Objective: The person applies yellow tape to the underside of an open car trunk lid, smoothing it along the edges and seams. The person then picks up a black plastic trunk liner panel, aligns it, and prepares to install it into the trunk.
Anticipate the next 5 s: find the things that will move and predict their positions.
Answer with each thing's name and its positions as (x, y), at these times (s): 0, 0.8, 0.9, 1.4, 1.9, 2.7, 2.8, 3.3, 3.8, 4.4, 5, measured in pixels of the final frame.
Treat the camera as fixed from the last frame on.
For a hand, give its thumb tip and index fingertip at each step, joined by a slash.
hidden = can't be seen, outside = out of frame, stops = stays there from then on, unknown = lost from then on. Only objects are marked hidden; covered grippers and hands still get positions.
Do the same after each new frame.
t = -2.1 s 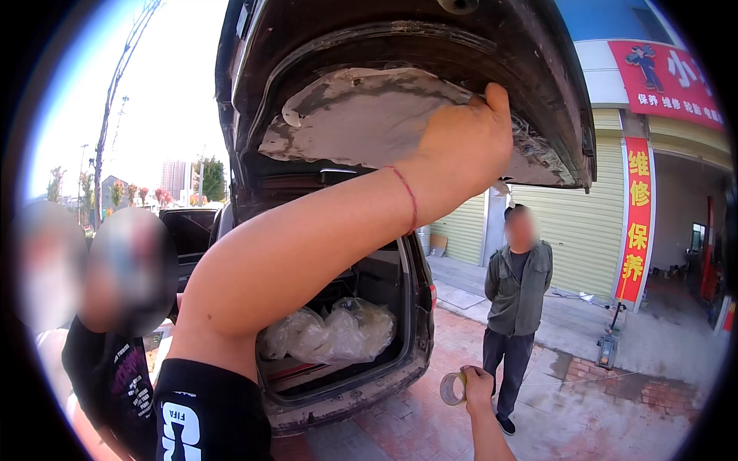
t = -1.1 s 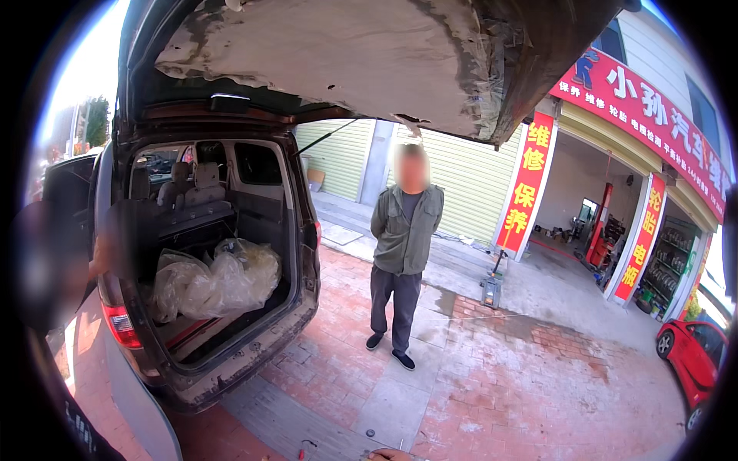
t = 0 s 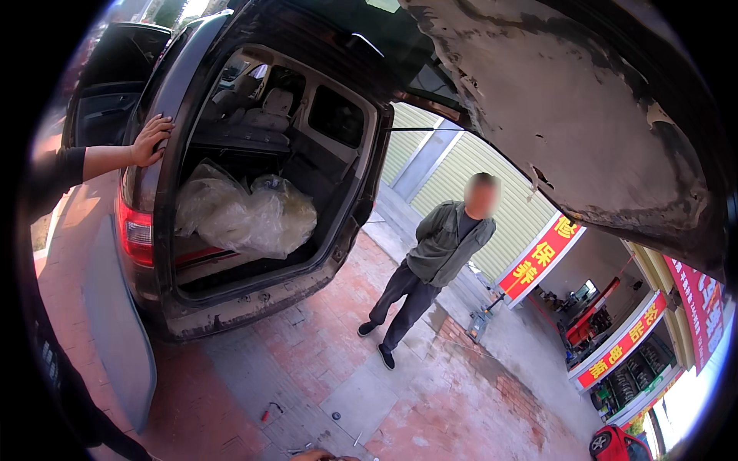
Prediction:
roll of yellowish clear tape: hidden (332, 442) (327, 434) (317, 421) hidden hidden hidden (445, 135) hidden hidden hidden
left hand: outside/(329, 456) (327, 428)/(325, 426) (320, 420)/(317, 418) (305, 368)/(303, 367) (364, 328)/(366, 322) (413, 246)/(424, 245) (417, 239)/(423, 238) (443, 151)/(447, 147) (459, 122)/(458, 113) (456, 116)/(461, 108) (466, 121)/(471, 115)
right hand: outside/(338, 460) (329, 439)/(334, 433) (319, 429)/(330, 428) (320, 409)/(319, 413) (380, 370)/(383, 374) (423, 252)/(427, 253) (424, 241)/(429, 244) (442, 138)/(442, 133) (450, 90)/(453, 88) (458, 97)/(464, 93) (462, 109)/(466, 110)

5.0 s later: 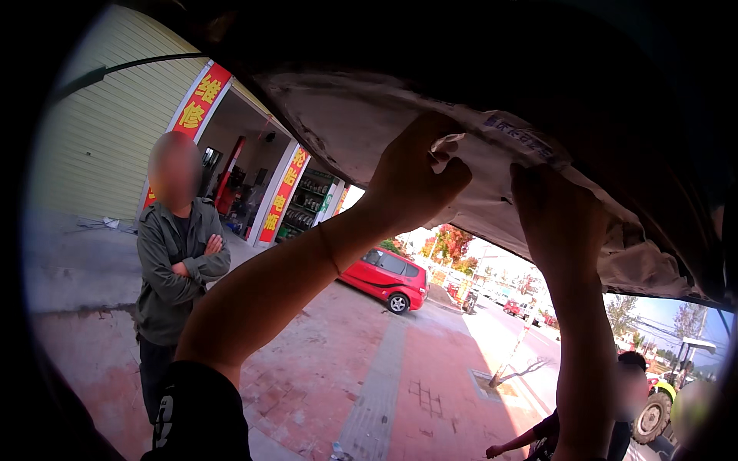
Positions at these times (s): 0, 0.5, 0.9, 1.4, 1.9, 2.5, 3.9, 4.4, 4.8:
roll of yellowish clear tape: hidden hidden hidden hidden (543, 213) hidden (629, 274) (634, 288) (644, 271)
left hand: (460, 159)/(459, 133) (429, 129)/(423, 119) (409, 104)/(398, 99) (437, 124)/(423, 113) (459, 136)/(448, 124) (530, 189)/(547, 178) (546, 191)/(567, 183) (613, 222)/(625, 214) (625, 237)/(635, 227)
right hand: (519, 170)/(531, 185) (493, 155)/(503, 167) (471, 131)/(484, 144) (478, 135)/(494, 145) (526, 212)/(537, 196) (584, 211)/(595, 215) (628, 214)/(638, 211) (651, 256)/(651, 250) (655, 235)/(659, 228)

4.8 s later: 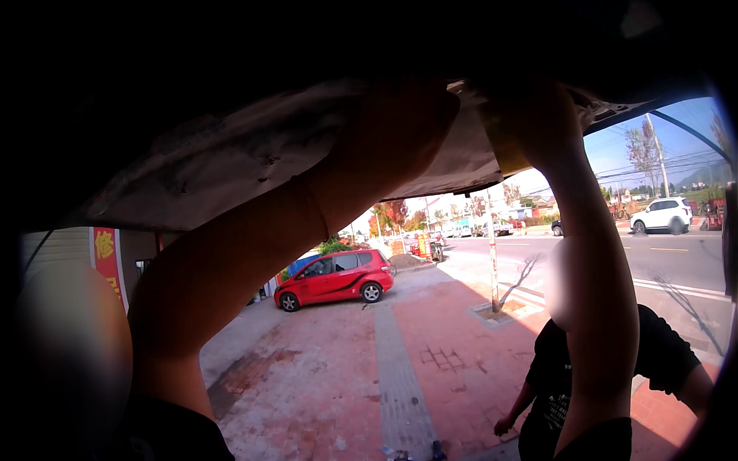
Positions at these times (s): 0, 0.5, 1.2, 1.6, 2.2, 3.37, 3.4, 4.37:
roll of yellowish clear tape: (503, 141) (502, 135) (555, 144) (578, 150) hidden hidden hidden (525, 360)
left hand: (426, 121)/(435, 99) (433, 123)/(439, 100) (436, 116)/(442, 94) (520, 115)/(535, 94) (569, 127)/(577, 112) (599, 105)/(593, 103) (599, 105)/(593, 104) (570, 123)/(583, 115)
right hand: (483, 88)/(493, 76) (503, 141)/(497, 114) (561, 106)/(559, 93) (562, 112)/(554, 102) (604, 105)/(607, 107) (608, 114)/(610, 121) (608, 113)/(610, 121) (529, 338)/(521, 343)

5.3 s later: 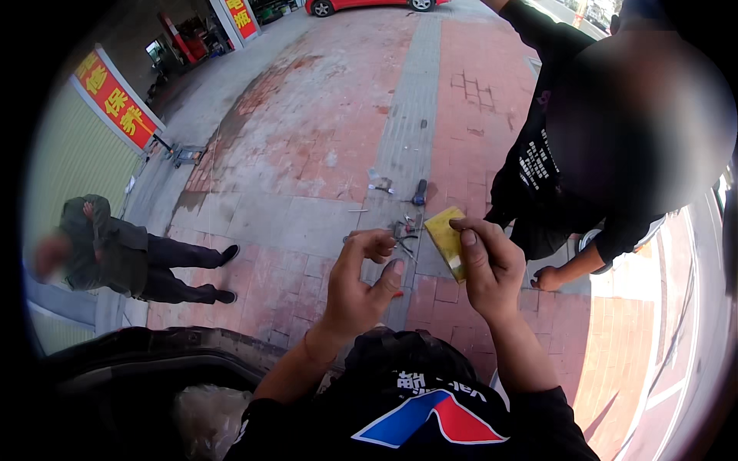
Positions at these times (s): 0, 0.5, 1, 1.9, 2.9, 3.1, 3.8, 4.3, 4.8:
roll of yellowish clear tape: (449, 242) (364, 259) outside hidden hidden hidden hidden hidden hidden
left hand: (405, 288)/(395, 261) (345, 259)/(337, 256) unknown
right hand: (457, 252)/(453, 242) (354, 262)/(344, 229) outside unknown

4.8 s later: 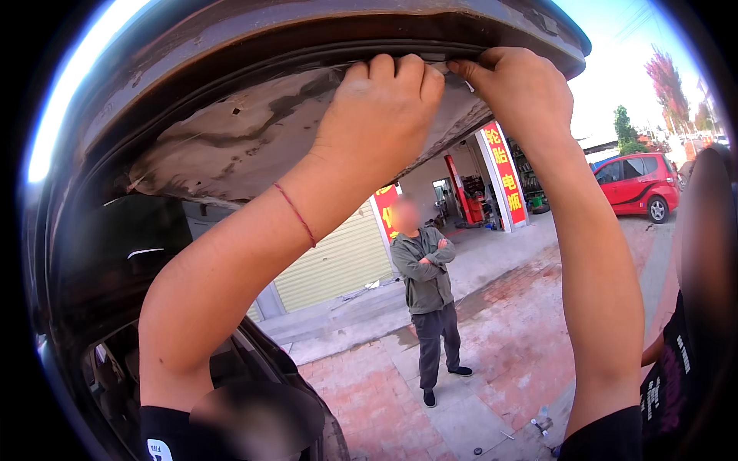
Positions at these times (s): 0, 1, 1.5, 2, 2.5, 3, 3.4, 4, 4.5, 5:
roll of yellowish clear tape: (472, 85) (523, 82) (555, 117) (528, 101) (524, 109) (487, 351) (503, 371) (488, 393) (418, 386) (230, 174)
left hand: (405, 99)/(415, 77) (463, 103)/(478, 88) (485, 100)/(493, 84) (516, 81)/(483, 87) (510, 66)/(487, 84) (508, 109)/(492, 107) (486, 87)/(479, 82) (294, 318)/(286, 307) outside outside
right hand: (457, 66)/(482, 71) (510, 78)/(522, 74) (517, 78)/(540, 86) (526, 80)/(526, 81) (520, 75)/(523, 86) (490, 325)/(486, 332) (501, 348)/(497, 355) (489, 379)/(487, 380) (408, 370)/(411, 373) (186, 147)/(216, 137)

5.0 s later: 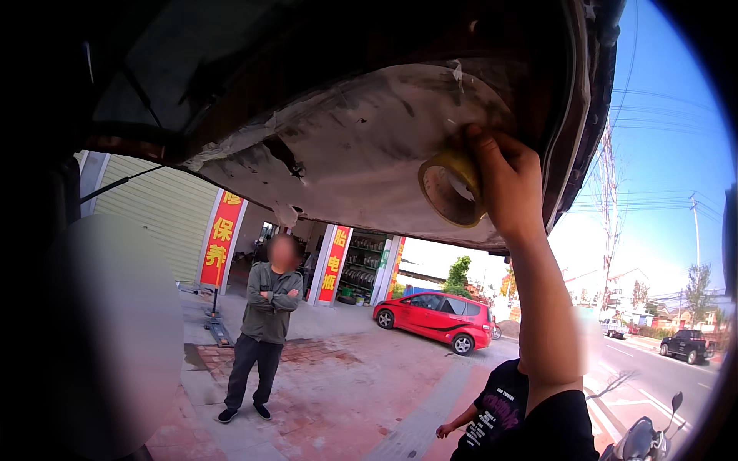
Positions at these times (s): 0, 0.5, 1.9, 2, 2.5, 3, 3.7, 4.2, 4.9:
roll of yellowish clear tape: (452, 188) (351, 169) hidden hidden hidden (283, 451) (277, 442) (272, 435) (267, 335)
left hand: outside outside (236, 355)/(237, 344) (258, 291)/(265, 281) (289, 222)/(298, 211) (270, 447)/(265, 446) outside (217, 391)/(213, 386) (250, 312)/(247, 310)
right hand: (469, 128)/(458, 143) (339, 122)/(338, 114) (269, 449)/(267, 451) (270, 442)/(268, 444) (281, 428)/(277, 433) (286, 442)/(282, 445) outside (262, 436)/(266, 437) (262, 340)/(260, 334)

